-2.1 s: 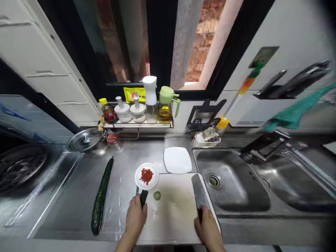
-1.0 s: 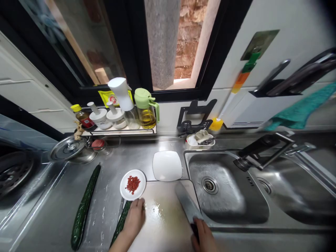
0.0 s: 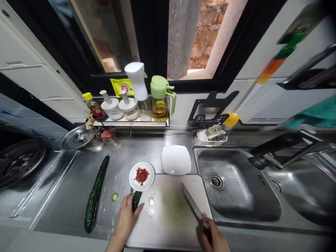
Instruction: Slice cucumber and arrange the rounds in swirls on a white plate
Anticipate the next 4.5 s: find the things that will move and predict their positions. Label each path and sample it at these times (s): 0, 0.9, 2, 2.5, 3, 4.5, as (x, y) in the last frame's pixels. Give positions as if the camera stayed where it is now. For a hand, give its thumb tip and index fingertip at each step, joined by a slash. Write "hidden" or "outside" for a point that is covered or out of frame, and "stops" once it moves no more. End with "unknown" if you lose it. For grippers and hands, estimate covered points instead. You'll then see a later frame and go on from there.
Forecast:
kitchen knife with black handle: (195, 209) (187, 204) hidden hidden (185, 219) (178, 204)
cucumber with cut end: (135, 204) (157, 219) (163, 215) stops
left hand: (136, 202)/(134, 194) (172, 210)/(175, 200) (173, 210)/(176, 204) stops
right hand: (202, 230)/(201, 221) (201, 227)/(189, 207) unknown

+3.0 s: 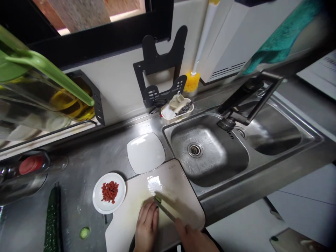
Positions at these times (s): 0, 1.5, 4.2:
kitchen knife with black handle: (169, 214) (159, 201) hidden
right hand: (190, 234)/(177, 222) (173, 216)/(166, 213) unknown

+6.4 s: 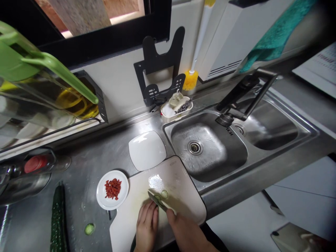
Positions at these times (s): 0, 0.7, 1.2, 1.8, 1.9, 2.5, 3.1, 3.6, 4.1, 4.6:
kitchen knife with black handle: (163, 204) (164, 204) (168, 213) (164, 209) (164, 208) (161, 202) (167, 212) (167, 213) (167, 212) (165, 211)
right hand: (178, 219)/(170, 217) (184, 222)/(173, 217) (192, 234)/(179, 226) (186, 226)/(175, 222) (184, 224)/(175, 221) (178, 218)/(169, 216) (191, 232)/(179, 226) (192, 234)/(178, 226) (190, 232)/(178, 226) (188, 229)/(176, 224)

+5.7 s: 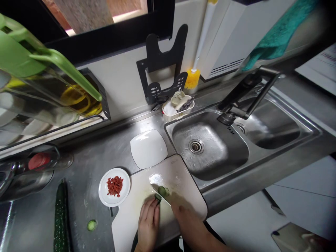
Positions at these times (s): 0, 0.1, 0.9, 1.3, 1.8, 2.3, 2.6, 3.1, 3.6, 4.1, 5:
kitchen knife with black handle: (166, 196) (166, 195) (167, 210) (167, 208) (164, 204) (162, 199) (163, 198) (168, 210) (171, 194) (170, 203) (170, 205)
cucumber with cut end: (148, 218) (148, 217) (147, 219) (147, 219) (148, 219) (147, 219) (148, 219) (147, 220) (147, 220) (147, 227) (147, 224)

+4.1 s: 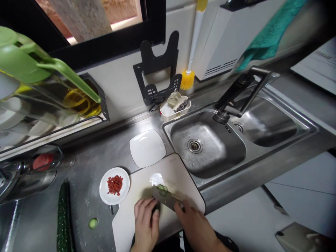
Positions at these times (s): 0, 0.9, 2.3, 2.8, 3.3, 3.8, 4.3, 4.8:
kitchen knife with black handle: (168, 200) (168, 202) (166, 210) (165, 208) (162, 204) (159, 199) (164, 205) (165, 209)
right hand: (189, 213)/(178, 205) (192, 225)/(176, 213) (190, 232)/(176, 219) (186, 227)/(174, 220) (183, 222)/(172, 217) (176, 214)/(168, 214) (184, 223)/(173, 219) (187, 227)/(176, 223)

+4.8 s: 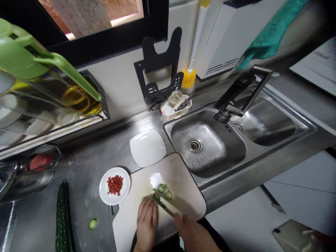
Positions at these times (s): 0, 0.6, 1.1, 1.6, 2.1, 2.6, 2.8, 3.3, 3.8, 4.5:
kitchen knife with black handle: (166, 209) (164, 205) (162, 201) (161, 199) (163, 197) (168, 201) (169, 201) (178, 200) (185, 214) hidden
cucumber with cut end: (146, 218) (146, 218) (146, 218) (146, 219) (135, 214) (115, 222) (113, 224) (113, 242) stops
thin round cucumber slice: hidden hidden hidden hidden hidden (165, 201) (166, 202) (166, 196) (166, 191) (150, 196)
left hand: (153, 208)/(156, 202) (153, 207)/(156, 202) (153, 208)/(157, 201) (154, 207)/(157, 201) (137, 220)/(134, 206) (117, 219)/(108, 210) (118, 219)/(108, 211) (168, 197)/(167, 198) (164, 194)/(167, 186) (146, 198)/(150, 196)
right hand: (188, 226)/(177, 223) (185, 223)/(174, 220) (181, 218)/(171, 218) (177, 214)/(168, 212) (184, 213)/(172, 207) (188, 207)/(176, 202) (189, 207)/(177, 201) (191, 207)/(179, 199) (209, 226)/(191, 216) unknown

